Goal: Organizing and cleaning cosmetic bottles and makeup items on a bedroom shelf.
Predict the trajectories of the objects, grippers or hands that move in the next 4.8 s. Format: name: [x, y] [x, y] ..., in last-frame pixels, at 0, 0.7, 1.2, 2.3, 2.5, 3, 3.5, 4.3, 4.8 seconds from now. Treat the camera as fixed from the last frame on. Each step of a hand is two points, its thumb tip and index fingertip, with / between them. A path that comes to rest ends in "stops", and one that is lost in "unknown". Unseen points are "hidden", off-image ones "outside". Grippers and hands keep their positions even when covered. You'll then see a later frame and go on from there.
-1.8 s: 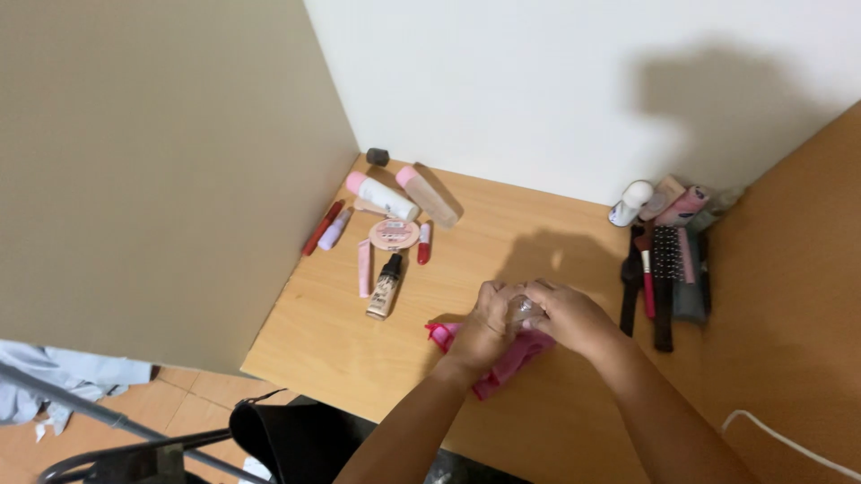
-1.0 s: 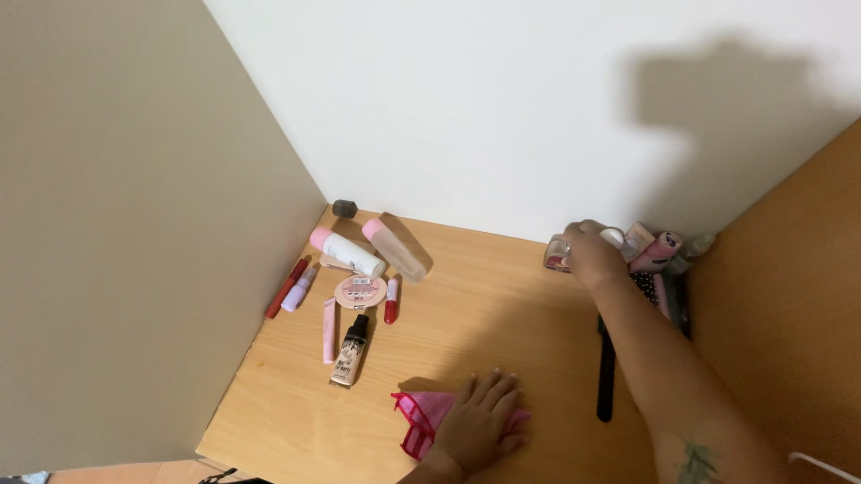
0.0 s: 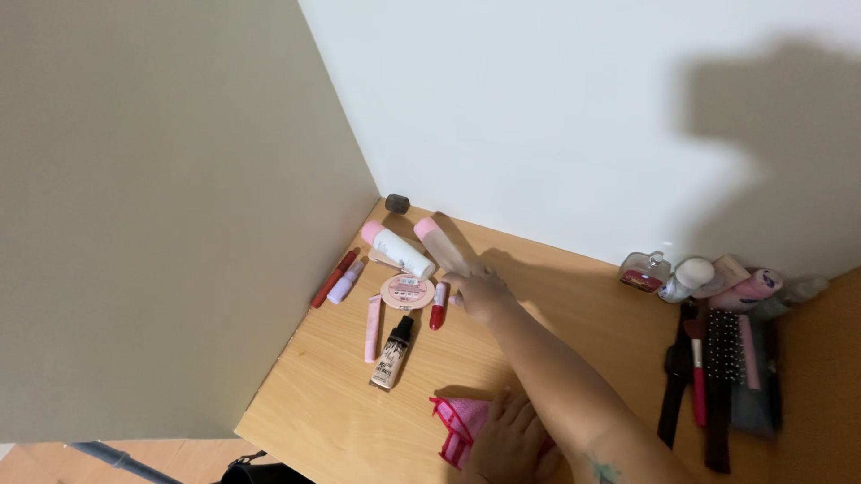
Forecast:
square glass perfume bottle: [643, 273] [643, 273] [643, 273] [643, 273] [643, 273] [643, 273] [667, 292] hidden hidden
clear bottle with pink cap: [443, 249] [621, 314] [692, 322] [624, 282] [626, 283] [636, 279] [658, 275] [752, 278] [749, 277]
white roll-on deodorant: [686, 280] [686, 280] hidden hidden hidden [703, 300] hidden hidden [720, 331]
left hand: [560, 448]/[549, 404] [569, 453]/[560, 417] [567, 458]/[561, 422] [557, 459]/[548, 425] [558, 456]/[547, 423] [613, 361]/[585, 311] [673, 283]/[664, 249] [756, 274]/[769, 259] [744, 278]/[762, 260]
right hand: [453, 297]/[442, 279] [627, 301]/[632, 282] [702, 327]/[701, 296] [634, 276]/[626, 248] [640, 271]/[631, 242] [707, 289]/[710, 275] [694, 300]/[686, 282] [691, 332]/[697, 321] [704, 340]/[721, 313]

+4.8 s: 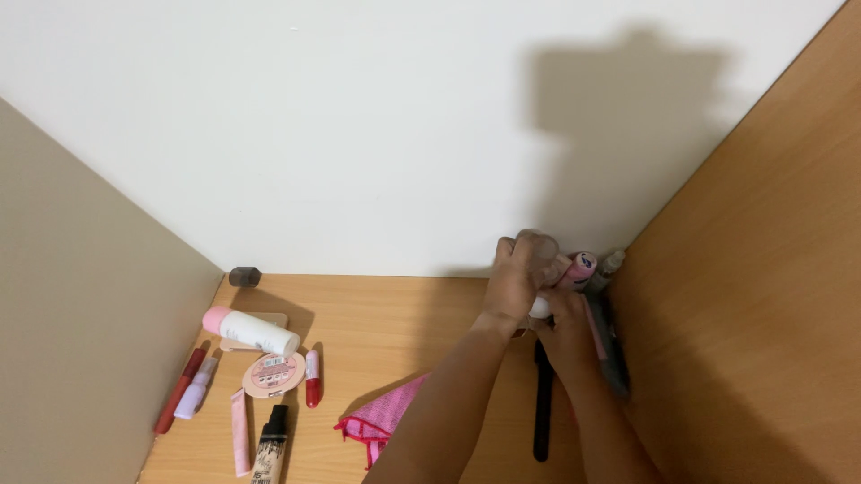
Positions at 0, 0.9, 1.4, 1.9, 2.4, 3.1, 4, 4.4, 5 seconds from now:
square glass perfume bottle: hidden [505, 308] [496, 306] [502, 306] [499, 302] [498, 304] [491, 304] [489, 300] [484, 294]
white roll-on deodorant: [540, 308] [533, 291] [533, 291] [533, 291] [533, 300] [530, 297] [524, 295] stops
left hand: [534, 260]/[543, 240] [509, 319]/[495, 284] [484, 313]/[489, 286] [489, 314]/[490, 287] [488, 312]/[487, 284] [487, 313]/[486, 286] [482, 312]/[483, 283] [487, 316]/[478, 277] [502, 326]/[477, 278]
right hand: [528, 321]/[532, 293] [548, 323]/[562, 308] [543, 339]/[540, 317] [542, 324]/[548, 301] [524, 302]/[537, 279] [526, 304]/[527, 283] [526, 300]/[527, 280] [520, 281]/[532, 263] [524, 280]/[536, 264]

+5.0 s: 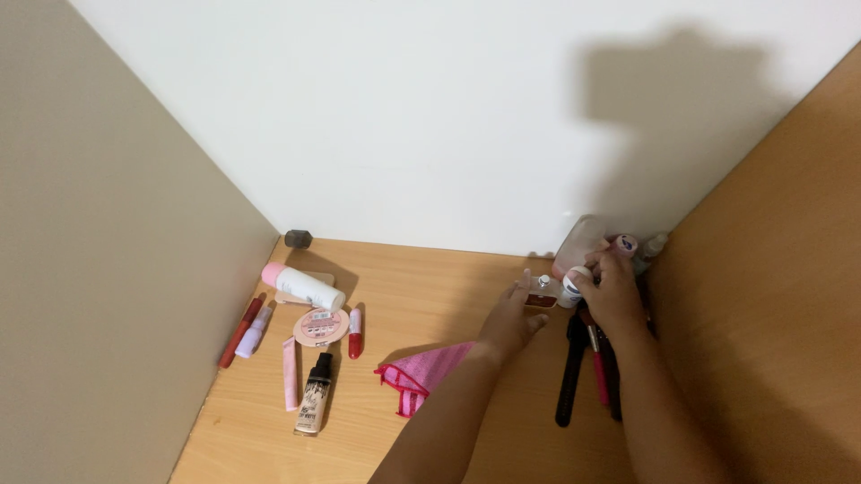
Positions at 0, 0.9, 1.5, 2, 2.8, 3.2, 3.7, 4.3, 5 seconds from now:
clear bottle with pink cap: [579, 245] [579, 245] [579, 245] [570, 228] [597, 213] [609, 220] [582, 237] [581, 238] [549, 205]
white bottle with pink cap: [303, 286] [303, 286] [282, 276] [469, 233] [494, 246] [509, 236] [541, 234] [546, 234] [536, 215]
white roll-on deodorant: [574, 285] [562, 269] stops
left hand: [545, 320]/[524, 269] [366, 286]/[336, 262] [331, 284]/[307, 271] [495, 265]/[459, 223] [507, 268]/[495, 236] [529, 247]/[516, 218] [555, 252]/[535, 224] [554, 251]/[533, 231] [460, 217]/[456, 231]
right hand: [574, 275]/[588, 261] [468, 323]/[471, 317] [511, 272]/[516, 256] [559, 233]/[594, 198] [628, 254]/[612, 234] [573, 234]/[579, 209] [558, 254]/[582, 221] [566, 253]/[601, 213] [547, 246]/[563, 230]

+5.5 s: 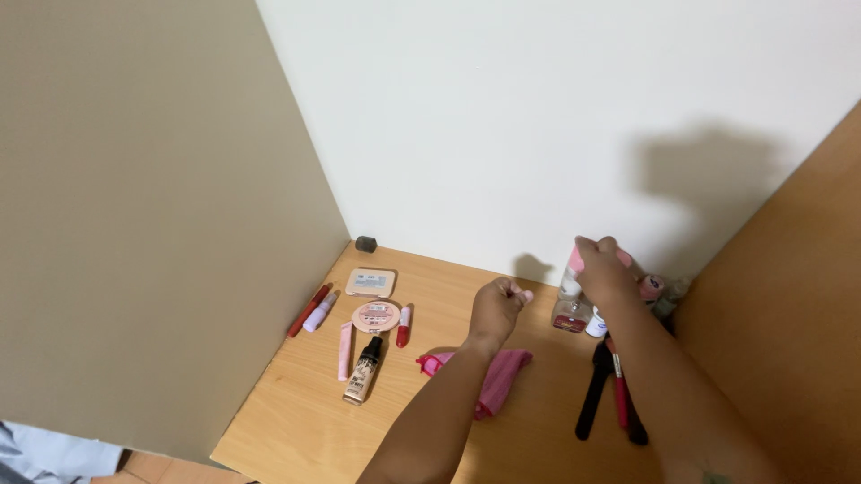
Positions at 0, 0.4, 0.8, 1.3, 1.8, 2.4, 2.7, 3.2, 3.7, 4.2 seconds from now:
white bottle with pink cap: [574, 269] [569, 274] [481, 286] [326, 318] [178, 456] [166, 482] [168, 475] [224, 441] [459, 328] [572, 285]
left hand: [529, 293]/[520, 303] [506, 295]/[501, 302] [440, 287]/[446, 267] [333, 344]/[306, 319] [161, 394]/[172, 398] [25, 455]/[40, 473] outside [207, 409]/[184, 383] [459, 443]/[463, 410] outside/[490, 428]
right hand: [580, 273]/[581, 239] [578, 276]/[570, 248] [503, 270]/[484, 239] [346, 313]/[321, 287] [180, 398]/[163, 377] [172, 426]/[161, 392] [175, 421]/[168, 386] [242, 396]/[224, 371] [473, 319]/[462, 292] [579, 283]/[577, 255]

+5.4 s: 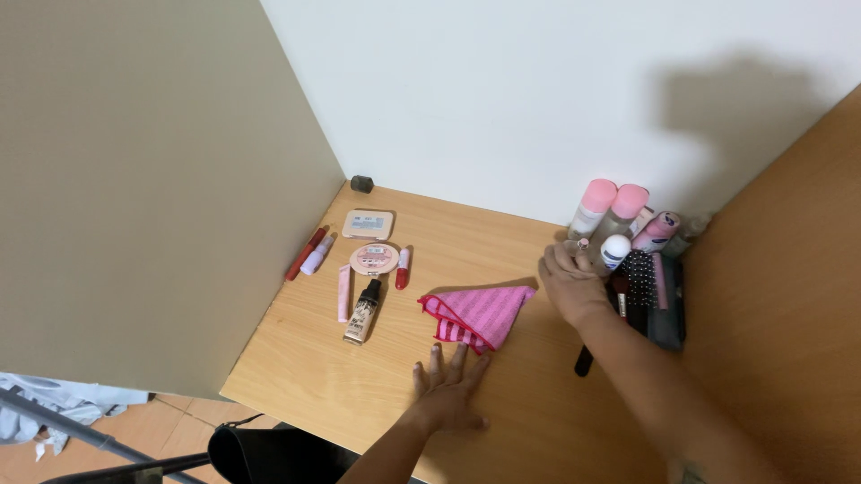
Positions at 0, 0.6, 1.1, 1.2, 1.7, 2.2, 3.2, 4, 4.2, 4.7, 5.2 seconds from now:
red lip tint with pale pink cap: [402, 268] [402, 268] [402, 268] [407, 257] [536, 278] [589, 301] [604, 290] stops
round pink compact: [374, 258] [374, 258] [374, 258] [374, 258] [374, 258] [374, 258] [374, 258] [355, 256] [354, 224] [349, 211] [348, 220]
left hand: [486, 431]/[485, 355] [474, 410]/[465, 344] [458, 385]/[440, 340] [457, 383]/[439, 337] [456, 390]/[439, 347] [454, 391]/[437, 347] [452, 382]/[431, 342] [452, 393]/[431, 354] [453, 394]/[432, 356] [452, 384]/[430, 351] [447, 381]/[421, 349]
right hand: [556, 281]/[543, 257] [476, 284]/[457, 264] [409, 293]/[396, 271] [411, 291]/[408, 276] [539, 283]/[537, 274] [583, 329]/[582, 309] [408, 313]/[402, 296] [368, 272]/[372, 255] [370, 219]/[373, 227] [362, 210]/[377, 214] [354, 251]/[362, 207]

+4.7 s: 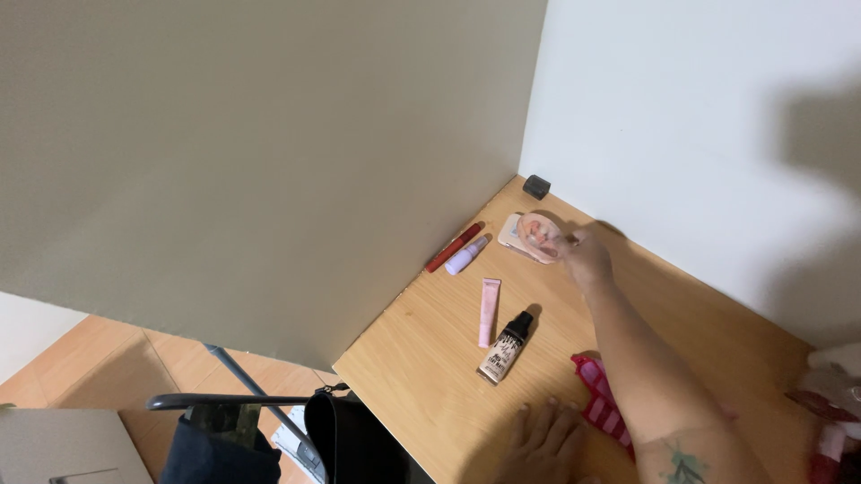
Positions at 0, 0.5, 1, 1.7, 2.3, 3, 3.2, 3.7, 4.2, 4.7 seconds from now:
round pink compact: [540, 234] [540, 245] [673, 375] outside [831, 482] outside outside outside stops
rectangular blush palette: [518, 235] [522, 249] [612, 350] [647, 419] [763, 433] [823, 438] [840, 429] outside stops
foundation tube with black cap: [506, 347] [506, 347] [506, 347] [506, 347] [506, 347] [506, 347] [506, 347] [506, 347] [545, 359] [748, 377]
left hand: [598, 476]/[578, 422] [595, 469]/[571, 417] [590, 453]/[575, 399] [654, 420]/[659, 421] outside/[679, 428] outside/[651, 429] outside/[650, 429] [589, 426]/[577, 377] [548, 399]/[544, 374] outside/[668, 428]
right hand: [552, 237]/[560, 246] [528, 277]/[553, 233] [670, 375]/[630, 343] [671, 477]/[735, 416] [745, 468]/[815, 445] [754, 434]/[850, 434] [746, 441]/[775, 413] [625, 434]/[630, 393] [571, 369]/[587, 350] [763, 386]/[771, 365]

